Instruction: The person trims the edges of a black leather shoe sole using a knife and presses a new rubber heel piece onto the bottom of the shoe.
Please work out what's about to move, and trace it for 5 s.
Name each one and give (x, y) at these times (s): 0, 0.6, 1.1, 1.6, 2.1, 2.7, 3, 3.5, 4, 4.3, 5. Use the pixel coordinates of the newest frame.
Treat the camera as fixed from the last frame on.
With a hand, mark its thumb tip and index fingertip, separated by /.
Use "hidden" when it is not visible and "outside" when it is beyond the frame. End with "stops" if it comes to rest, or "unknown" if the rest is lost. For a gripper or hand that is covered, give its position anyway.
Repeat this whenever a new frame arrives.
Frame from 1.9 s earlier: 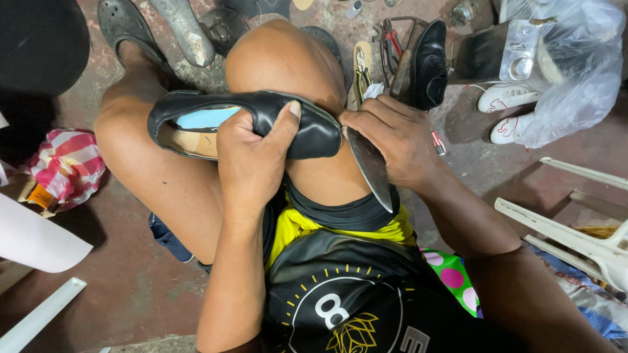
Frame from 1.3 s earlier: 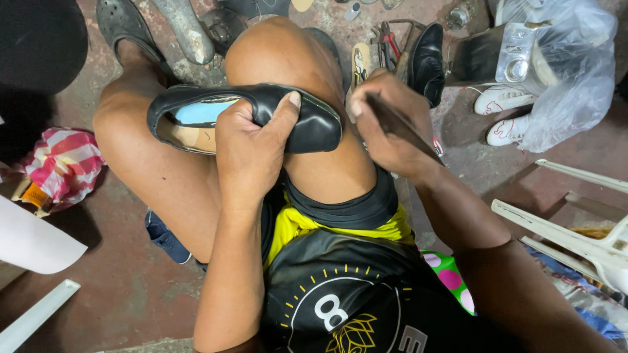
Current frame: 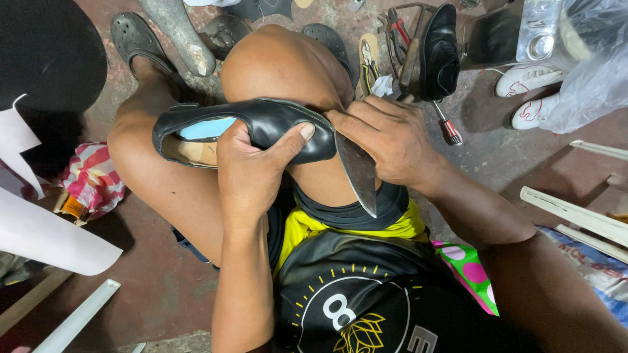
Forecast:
curved steel knife: (357, 169) (355, 163) (355, 156) (353, 143) (358, 149) (358, 147) (348, 127) (353, 145) (351, 143) (339, 126) (347, 145)
left hand: (309, 128)/(299, 123) (308, 124)/(298, 123) (308, 126)/(296, 124) (308, 127)/(297, 124) (310, 129)/(298, 129) (313, 133)/(299, 131) (314, 134)/(300, 132) (293, 119)/(298, 129) (291, 119)/(296, 130) (291, 117)/(298, 128) (285, 120)/(289, 134)
right hand: (346, 142)/(331, 108) (345, 136)/(329, 104) (342, 134)/(327, 102) (339, 133)/(330, 100) (348, 142)/(336, 108) (344, 142)/(334, 110) (340, 128)/(343, 104) (344, 134)/(331, 107) (336, 139)/(333, 112) (329, 127)/(331, 101) (330, 145)/(322, 109)

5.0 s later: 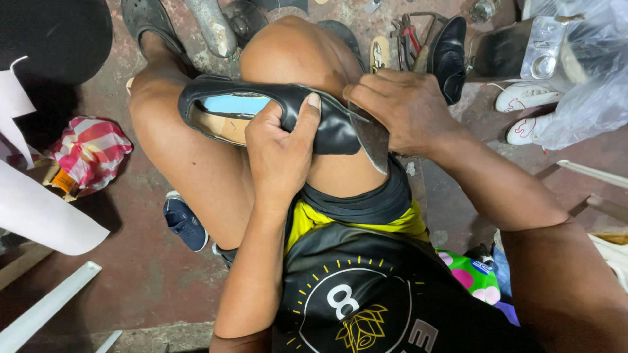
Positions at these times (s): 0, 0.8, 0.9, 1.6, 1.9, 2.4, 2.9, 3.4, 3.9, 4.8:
curved steel knife: (369, 132) (356, 115) (356, 113) (359, 124) (350, 111) (356, 127) (356, 130) (344, 112) (352, 123) (350, 126)
left hand: (313, 100)/(312, 115) (306, 95)/(301, 134) (304, 95)/(300, 134) (306, 99)/(304, 133) (304, 98)/(302, 134) (294, 91)/(297, 136) (301, 92)/(305, 134) (296, 94)/(301, 137) (298, 98)/(309, 120) (299, 102)/(305, 128)
right hand: (351, 131)/(349, 94) (344, 115)/(351, 89) (345, 115)/(350, 90) (344, 124)/(348, 94) (341, 117)/(346, 84) (342, 125)/(343, 91) (338, 127)/(341, 95) (342, 111)/(343, 83) (338, 121)/(343, 91) (343, 125)/(343, 93)

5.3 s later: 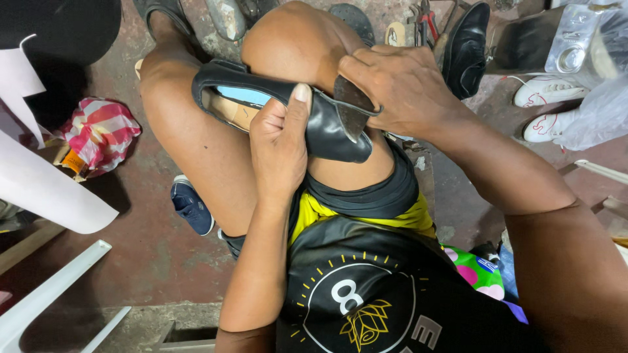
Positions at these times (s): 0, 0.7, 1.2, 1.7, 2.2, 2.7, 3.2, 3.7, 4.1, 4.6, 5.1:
curved steel knife: (351, 103) (354, 121) (344, 103) (351, 109) (360, 123) (354, 118) (348, 109) (349, 118) (351, 124) (344, 107) (342, 114)
left hand: (302, 92)/(315, 115) (298, 95)/(312, 119) (301, 96)/(313, 122) (301, 103)/(317, 130) (308, 94)/(307, 134) (309, 98)/(309, 135) (300, 106)/(316, 131) (298, 102)/(312, 116) (300, 100)/(312, 112) (301, 101)/(313, 114) (295, 105)/(312, 120)
right hand: (354, 111)/(351, 75) (345, 118)/(345, 85) (356, 114)/(345, 74) (346, 115)/(349, 77) (353, 123)/(350, 91) (343, 121)/(347, 83) (362, 125)/(345, 79) (363, 123)/(345, 83) (351, 126)/(338, 86) (348, 116)/(339, 77) (353, 120)/(341, 81)

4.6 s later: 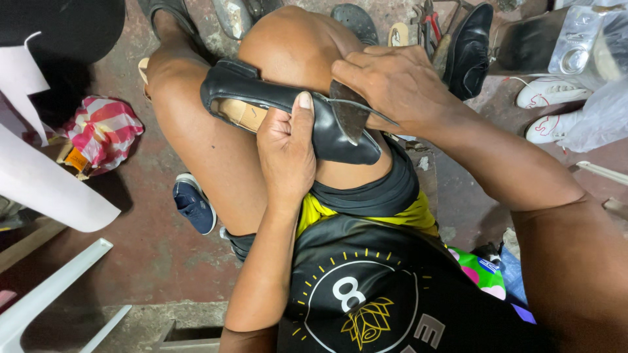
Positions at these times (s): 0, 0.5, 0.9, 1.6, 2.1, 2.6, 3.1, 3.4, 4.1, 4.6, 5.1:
black leather flat shoe: (289, 108) (287, 111) (288, 111) (288, 113) (287, 126) (286, 115) (287, 115) (290, 117) (286, 138) (284, 131) (285, 142)
curved steel knife: (347, 107) (346, 113) (349, 124) (341, 109) (345, 132) (352, 134) (348, 121) (349, 123) (350, 165) (347, 148) (365, 169)
thin black rubber strip: (364, 107) (367, 114) (364, 117) (363, 112) (368, 133) (371, 123) (368, 116) (372, 117) (366, 163) (369, 145) (317, 125)
left hand: (304, 100)/(317, 114) (299, 104)/(315, 119) (300, 104)/(317, 115) (299, 110)/(315, 124) (299, 132)/(312, 143) (304, 114)/(317, 130) (305, 111)/(319, 126) (309, 118)/(319, 137) (308, 148)/(313, 169) (311, 141)/(314, 164) (283, 170)/(297, 158)
right hand: (351, 116)/(343, 76) (356, 120)/(345, 80) (347, 126)/(339, 86) (353, 116)/(339, 76) (347, 127)/(338, 91) (346, 132)/(342, 96) (343, 123)/(340, 89) (346, 124)/(344, 88) (353, 136)/(330, 106) (348, 125)/(333, 103) (344, 146)/(324, 128)

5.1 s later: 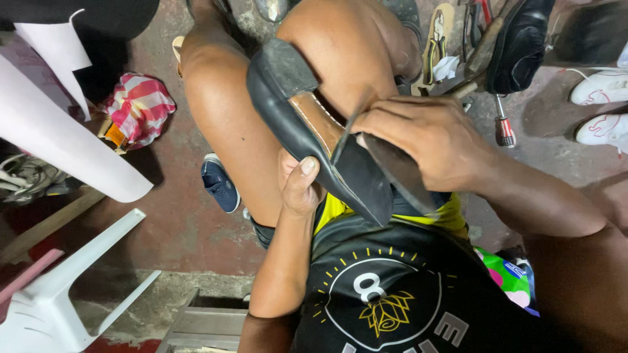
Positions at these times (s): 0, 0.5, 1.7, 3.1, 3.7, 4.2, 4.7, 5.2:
black leather flat shoe: (312, 135) (306, 130) (297, 122) (289, 133) (273, 140) (237, 177) (238, 179) (246, 180)
curved steel knife: (395, 170) (411, 126) (385, 119) (421, 122) (386, 145) (387, 122) (296, 126) (302, 127)
thin black rubber strip: (352, 123) (337, 137) (348, 69) (361, 68) (361, 68) (361, 68) hidden hidden
left hand: (309, 164)/(323, 152) (311, 154)/(325, 152) (319, 138)/(319, 163) (296, 169)/(311, 168) (307, 184)/(314, 176) (284, 196)/(282, 180) (286, 183)/(287, 177) (298, 180)/(291, 168)
right hand: (375, 144)/(357, 125) (347, 138)/(332, 124) (368, 98)/(358, 57) (351, 153)/(342, 143) (320, 186)/(316, 166) (341, 166)/(334, 150) (303, 180)/(307, 106) (308, 173)/(305, 95)

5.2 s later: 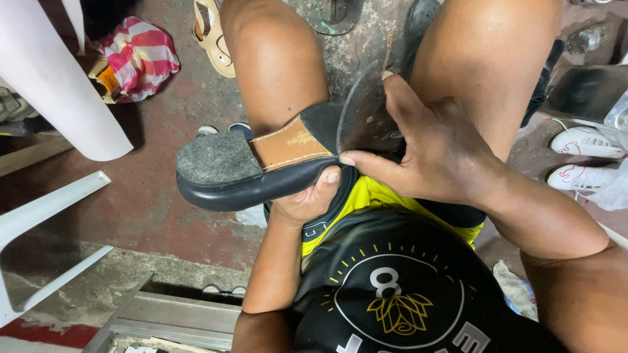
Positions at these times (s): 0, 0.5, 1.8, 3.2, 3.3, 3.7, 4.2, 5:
black leather flat shoe: (280, 157) (281, 151) (281, 145) (280, 147) (280, 146) (279, 146) (281, 144) (286, 142)
curved steel knife: (367, 113) (362, 111) (341, 115) (335, 129) stops
right hand: (355, 162)/(384, 79) (354, 154)/(383, 86) (350, 148)/(367, 107) (348, 147)/(363, 131) (349, 146)/(364, 129) (348, 144)/(363, 127) (346, 148)/(362, 128) (344, 145)/(370, 127)

